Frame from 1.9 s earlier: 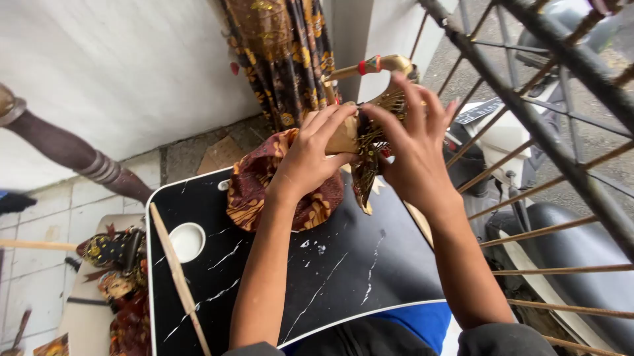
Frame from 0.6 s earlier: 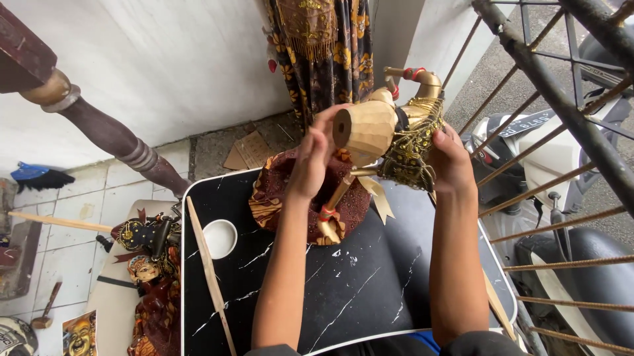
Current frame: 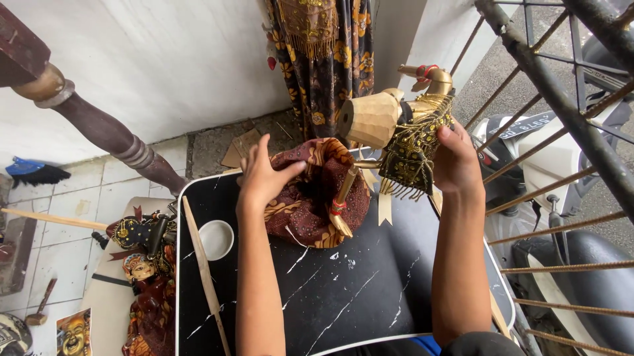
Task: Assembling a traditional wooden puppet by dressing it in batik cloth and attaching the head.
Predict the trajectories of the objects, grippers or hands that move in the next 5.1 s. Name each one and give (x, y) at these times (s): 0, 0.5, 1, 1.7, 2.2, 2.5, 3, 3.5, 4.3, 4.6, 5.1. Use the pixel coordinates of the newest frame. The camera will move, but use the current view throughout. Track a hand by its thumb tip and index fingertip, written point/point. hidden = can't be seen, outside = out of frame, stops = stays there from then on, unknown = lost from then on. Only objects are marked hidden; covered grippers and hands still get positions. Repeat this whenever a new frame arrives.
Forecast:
wooden puppet torso with beaded gold costume: (401, 133) (422, 113) (345, 139) (338, 134) (346, 134) (345, 138) (349, 139) (359, 116) (284, 137) (290, 147) (319, 160)
maroon and orange batik cloth skirt: (312, 193) (282, 159) (285, 124) (283, 116) (283, 138) (285, 142) (292, 135) (314, 141) (309, 147) (295, 147) (309, 156)
left hand: (307, 164)/(269, 133) (244, 150)/(238, 141) (264, 128)/(260, 102) (274, 149)/(266, 114) (259, 126)/(277, 114) (274, 128)/(275, 120) (284, 129)/(274, 110) (310, 142)/(292, 111) (309, 152)/(277, 111) (303, 169)/(285, 122) (316, 187)/(322, 141)
right hand: (438, 123)/(429, 102) (454, 116)/(465, 84) (364, 147)/(377, 114) (352, 140)/(363, 117) (368, 128)/(372, 103) (360, 129)/(373, 105) (356, 124)/(365, 102) (364, 133)/(350, 117) (346, 149)/(334, 139) (365, 135)/(363, 109) (350, 157)/(354, 134)

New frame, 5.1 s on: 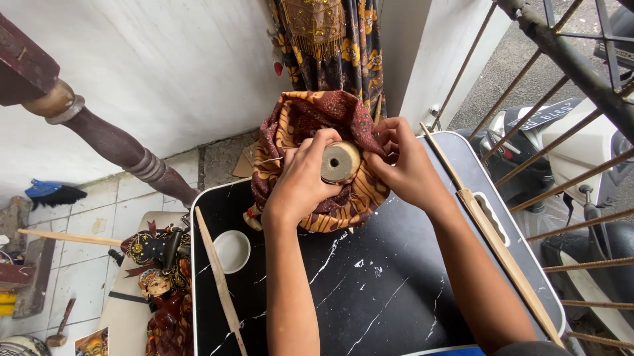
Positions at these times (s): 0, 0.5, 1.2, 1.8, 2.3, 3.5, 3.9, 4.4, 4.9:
wooden puppet torso with beaded gold costume: (338, 162) (354, 174) (359, 174) (363, 168) (370, 159) (377, 185) (378, 180) (387, 185) (393, 184)
maroon and orange batik cloth skirt: (325, 158) (336, 171) (340, 172) (344, 171) (347, 161) (372, 173) (369, 170) stops
left hand: (336, 191)/(340, 140) (348, 206)/(356, 159) (352, 202)/(356, 139) (320, 186)/(320, 147) (300, 162)/(293, 150) (350, 171)/(348, 158) (353, 176)/(358, 160) (352, 169)/(350, 154) (359, 168)/(357, 146)
right hand: (371, 156)/(374, 130) (385, 186)/(373, 129) (358, 195)/(355, 161) (363, 190)/(367, 157) (366, 181)/(376, 149) (388, 211)/(375, 174) (382, 208)/(378, 170) (392, 213)/(381, 172) (394, 216)/(375, 173)

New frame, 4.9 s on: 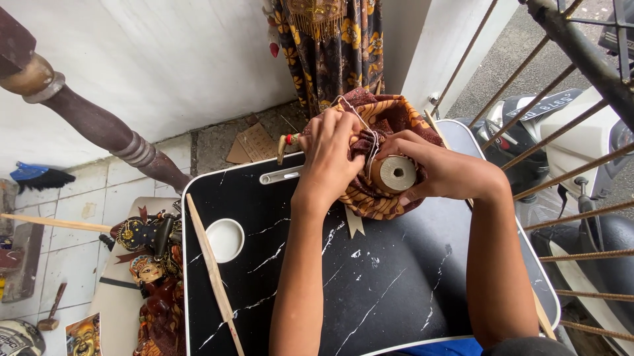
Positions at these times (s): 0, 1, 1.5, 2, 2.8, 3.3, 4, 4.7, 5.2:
wooden puppet torso with beaded gold costume: (394, 174) (389, 174) (393, 166) (394, 167) (385, 151) (379, 144) (371, 133) (357, 124) (371, 134)
maroon and orange batik cloth skirt: (372, 155) (370, 150) (373, 147) (373, 145) (378, 141) (380, 140) (361, 139) (346, 135) (345, 134)
left hand: (358, 157)/(358, 134) (365, 188)/(364, 164) (360, 155)/(364, 155) (361, 130)/(362, 131) (315, 114)/(323, 128) (317, 108)/(326, 122) (277, 107)/(288, 122) (285, 110)/(293, 127) (330, 120)/(331, 137)
right hand: (395, 208)/(376, 162) (394, 202)/(374, 158) (399, 191)/(379, 146) (375, 161)/(368, 151) (376, 158)/(376, 152) (375, 164)/(382, 160) (358, 139)/(354, 144) (363, 168)/(365, 170) (387, 172)/(388, 175)

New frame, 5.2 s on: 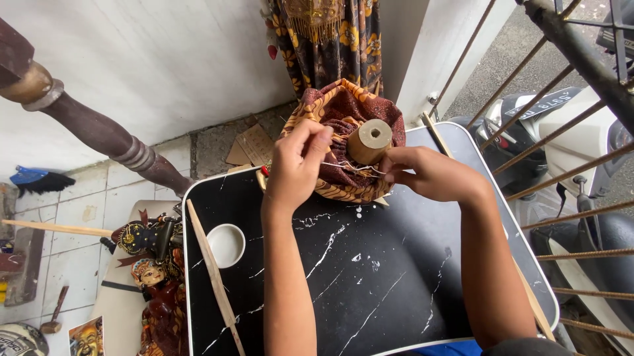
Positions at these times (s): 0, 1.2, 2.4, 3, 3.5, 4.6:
wooden puppet torso with beaded gold costume: (371, 141) (382, 139) (370, 134) (370, 129) (365, 125) (362, 125)
left hand: (330, 129)/(331, 145) (371, 134)/(370, 127) (351, 162)/(347, 158) (336, 144)/(320, 158) (338, 149)/(325, 160) (350, 130)/(339, 151)
right hand: (387, 178)/(387, 181) (442, 121)/(436, 121) (382, 155)/(392, 163) (396, 151)/(421, 163) (406, 139)/(415, 147) (372, 153)/(380, 144)

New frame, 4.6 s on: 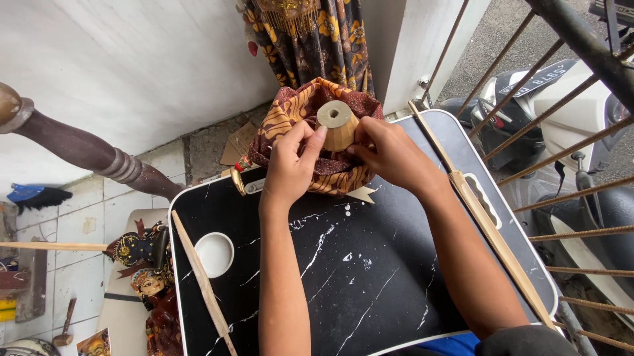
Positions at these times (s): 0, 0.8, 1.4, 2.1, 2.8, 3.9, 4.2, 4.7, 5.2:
wooden puppet torso with beaded gold costume: (337, 125) (329, 120) (332, 128) (317, 108) (307, 121) stops
left hand: (323, 131)/(316, 154) (297, 123)/(294, 149) (331, 144)/(324, 170) (333, 122)/(331, 150) (275, 111)/(250, 100) (325, 137)/(326, 114) (329, 147)/(333, 136) (314, 125)/(291, 95) (305, 136)/(281, 92)
right hand: (353, 151)/(361, 142) (358, 130)/(369, 125) (354, 135)/(353, 144) (332, 146)/(325, 136) (347, 135)/(347, 146) (352, 136)/(353, 151) (355, 137)/(354, 151) (352, 143)/(355, 158) (351, 145)/(356, 159)

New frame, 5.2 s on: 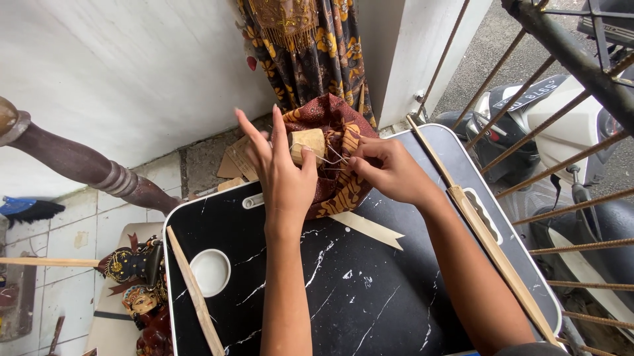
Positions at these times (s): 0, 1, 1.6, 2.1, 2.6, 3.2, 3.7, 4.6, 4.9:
left hand: (302, 152)/(278, 109) (324, 157)/(336, 149) (311, 141)/(288, 108) (325, 157)/(334, 124) (309, 140)/(298, 102) (327, 156)/(327, 163) (342, 170)/(348, 151) (353, 190)/(357, 143) (350, 180)/(353, 137)
right hand: (350, 161)/(354, 176) (351, 159)/(356, 174) (350, 160)/(358, 176) (352, 162)/(359, 177) (350, 165)/(360, 180) (352, 166)/(361, 180) (355, 155)/(357, 170) (366, 142)/(367, 158) (366, 148)/(366, 161)

